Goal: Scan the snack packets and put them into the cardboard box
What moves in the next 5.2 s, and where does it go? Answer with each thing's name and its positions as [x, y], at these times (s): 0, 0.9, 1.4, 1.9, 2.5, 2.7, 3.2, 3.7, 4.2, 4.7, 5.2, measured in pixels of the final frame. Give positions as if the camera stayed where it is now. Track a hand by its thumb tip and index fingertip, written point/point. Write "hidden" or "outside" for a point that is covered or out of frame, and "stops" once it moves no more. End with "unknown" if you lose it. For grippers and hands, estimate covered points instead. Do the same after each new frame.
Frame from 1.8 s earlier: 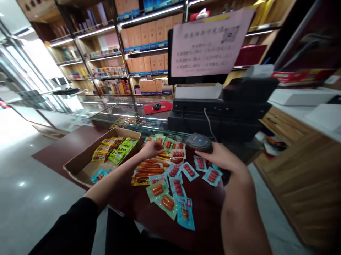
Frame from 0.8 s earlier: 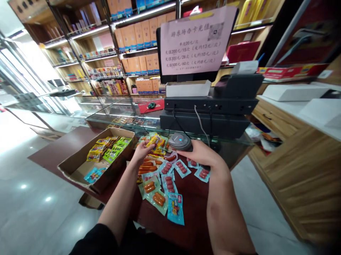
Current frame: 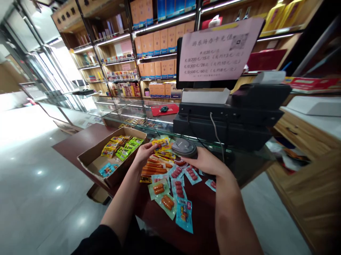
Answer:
gray handheld barcode scanner: [184, 148] [157, 150] [192, 145] [215, 150] [203, 150] [195, 146] [175, 146] [175, 147] [151, 155] [139, 162] [149, 155]
yellow snack packet: [161, 144] [110, 144] stops
yellow snack packet: hidden hidden hidden [189, 151] [181, 150] [168, 145] [155, 143] [154, 145] [108, 149] [106, 170] [103, 171]
left hand: [158, 144]/[159, 144] [104, 140]/[105, 138] [143, 143]/[144, 140] [185, 157]/[193, 154] [177, 152]/[181, 146] [170, 147]/[169, 142] [156, 145]/[151, 144] [154, 146]/[152, 144] [111, 151]/[111, 150] [105, 169]/[102, 169] [113, 162]/[113, 158]
right hand: [182, 158]/[180, 148] [153, 158]/[155, 153] [187, 153]/[189, 148] [213, 159]/[218, 158] [201, 159]/[204, 155] [192, 156]/[194, 155] [172, 155]/[171, 149] [171, 157]/[170, 150] [147, 165]/[147, 156] [135, 171]/[136, 159] [145, 164]/[146, 156]

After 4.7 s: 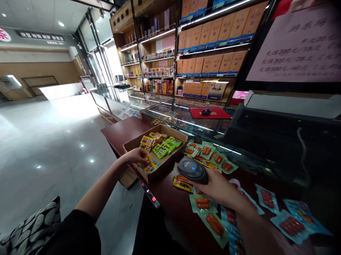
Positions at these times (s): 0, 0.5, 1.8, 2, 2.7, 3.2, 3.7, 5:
gray handheld barcode scanner: [192, 170] [205, 166] [339, 193] [335, 191] [247, 169] [242, 168] [229, 168] [222, 175]
blue sausage packet: [267, 198] [267, 198] [272, 204] [266, 195] [212, 156] [209, 157] [190, 151] [158, 161]
left hand: [150, 165]/[145, 163] [156, 160]/[155, 155] [275, 215]/[271, 198] [259, 200]/[261, 194] [210, 157]/[205, 156] [207, 157]/[203, 155] [186, 148]/[180, 146] [178, 156]/[175, 156]
right hand: [190, 180]/[187, 166] [203, 176]/[200, 165] [332, 205]/[332, 202] [328, 205]/[328, 202] [249, 184]/[244, 173] [242, 180]/[236, 169] [226, 179]/[223, 168] [219, 186]/[217, 178]

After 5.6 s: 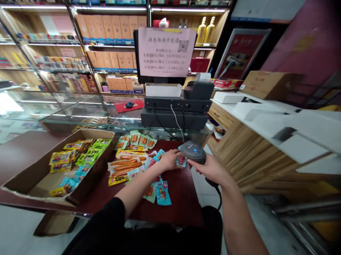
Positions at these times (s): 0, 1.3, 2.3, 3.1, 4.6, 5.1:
gray handheld barcode scanner: [192, 152] [149, 159] [107, 159] [183, 149] [152, 156] [151, 163]
blue sausage packet: [181, 161] [126, 155] [81, 173] [74, 180] stops
blue sausage packet: hidden hidden hidden [166, 153] [133, 160] [129, 157]
left hand: [182, 168]/[182, 156] [122, 155]/[122, 155] [78, 167]/[79, 166] [170, 154]/[169, 151] [128, 167]/[128, 158] [127, 160]/[124, 159]
right hand: [188, 160]/[191, 162] [144, 170]/[147, 168] [101, 172]/[103, 163] [178, 159]/[176, 152] [149, 168]/[149, 163] [148, 173]/[149, 167]

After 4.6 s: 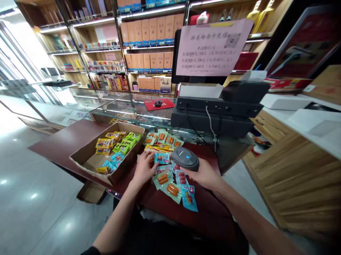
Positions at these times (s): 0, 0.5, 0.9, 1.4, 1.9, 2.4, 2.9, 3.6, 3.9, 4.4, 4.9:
gray handheld barcode scanner: [184, 158] [182, 165] [180, 165] [171, 163] [164, 160] [184, 150] [195, 149] [183, 151] [180, 151] [180, 150] [165, 151]
blue sausage packet: [162, 158] [160, 154] [161, 155] [123, 145] [115, 158] [115, 160] [115, 160] [115, 160] [115, 160] [115, 160] hidden
blue sausage packet: [189, 157] [189, 157] [189, 157] [189, 157] [189, 157] [188, 158] [187, 160] [163, 143] [161, 143] [162, 144] [122, 143]
left hand: [157, 163]/[156, 155] [157, 157]/[153, 155] [157, 156]/[154, 154] [120, 145]/[119, 142] [113, 153]/[113, 152] [166, 153]/[167, 150] [189, 164]/[182, 155] [160, 141]/[159, 141] [159, 141]/[157, 140] [160, 142]/[158, 142] [119, 140]/[119, 142]
right hand: [181, 169]/[180, 165] [179, 174]/[178, 168] [177, 173]/[176, 168] [168, 171]/[168, 165] [161, 169]/[161, 163] [180, 159]/[181, 153] [191, 158]/[192, 154] [180, 160]/[180, 154] [177, 160]/[176, 151] [177, 160]/[176, 151] [162, 159]/[163, 153]

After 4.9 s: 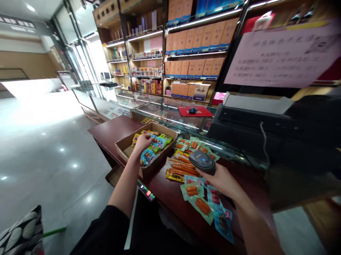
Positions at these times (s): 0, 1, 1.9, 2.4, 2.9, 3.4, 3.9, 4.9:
gray handheld barcode scanner: [202, 161] [222, 165] [246, 179] [243, 180] [244, 180] [209, 166] [192, 161] [255, 190]
blue sausage packet: [158, 142] [152, 153] [152, 153] [152, 153] [152, 153] hidden hidden hidden
blue sausage packet: [212, 180] [212, 180] [216, 173] [214, 163] [215, 164] [165, 144] [149, 153] [152, 156]
left hand: [156, 139]/[155, 141] [191, 157]/[190, 154] [214, 182]/[219, 175] [213, 163]/[206, 160] [213, 164]/[206, 160] [164, 142]/[162, 141] [147, 151]/[144, 151] [222, 197]/[222, 191]
right hand: [198, 169]/[199, 163] [216, 173]/[216, 164] [240, 188]/[238, 181] [238, 189]/[235, 179] [238, 188]/[235, 179] [205, 175]/[204, 167] [188, 170]/[188, 161] [249, 198]/[247, 188]

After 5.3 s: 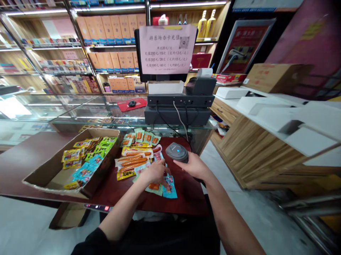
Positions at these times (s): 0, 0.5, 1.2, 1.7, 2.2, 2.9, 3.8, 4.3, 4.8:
gray handheld barcode scanner: [177, 152] [176, 154] [170, 157] [160, 154] [133, 156] [157, 151] [175, 156] [176, 156] [157, 156]
blue cartoon-printed sausage packet: [169, 187] [157, 156] [152, 152] [129, 147] [88, 167] [86, 170] stops
blue sausage packet: [163, 170] [163, 170] [163, 170] [163, 170] [163, 170] [163, 170] [152, 153] [155, 153] [120, 150]
left hand: [170, 190]/[171, 177] [160, 159]/[156, 152] [152, 154]/[151, 152] [129, 147]/[126, 147] [82, 166]/[77, 166] [146, 164]/[146, 159] [153, 152]/[153, 152] [155, 153]/[153, 153] [117, 150]/[112, 147]
right hand: [175, 161]/[174, 154] [173, 163]/[172, 157] [167, 166]/[165, 158] [158, 163]/[157, 156] [131, 164]/[132, 157] [155, 160]/[155, 153] [174, 164]/[172, 156] [174, 165]/[171, 157] [155, 164]/[154, 157]

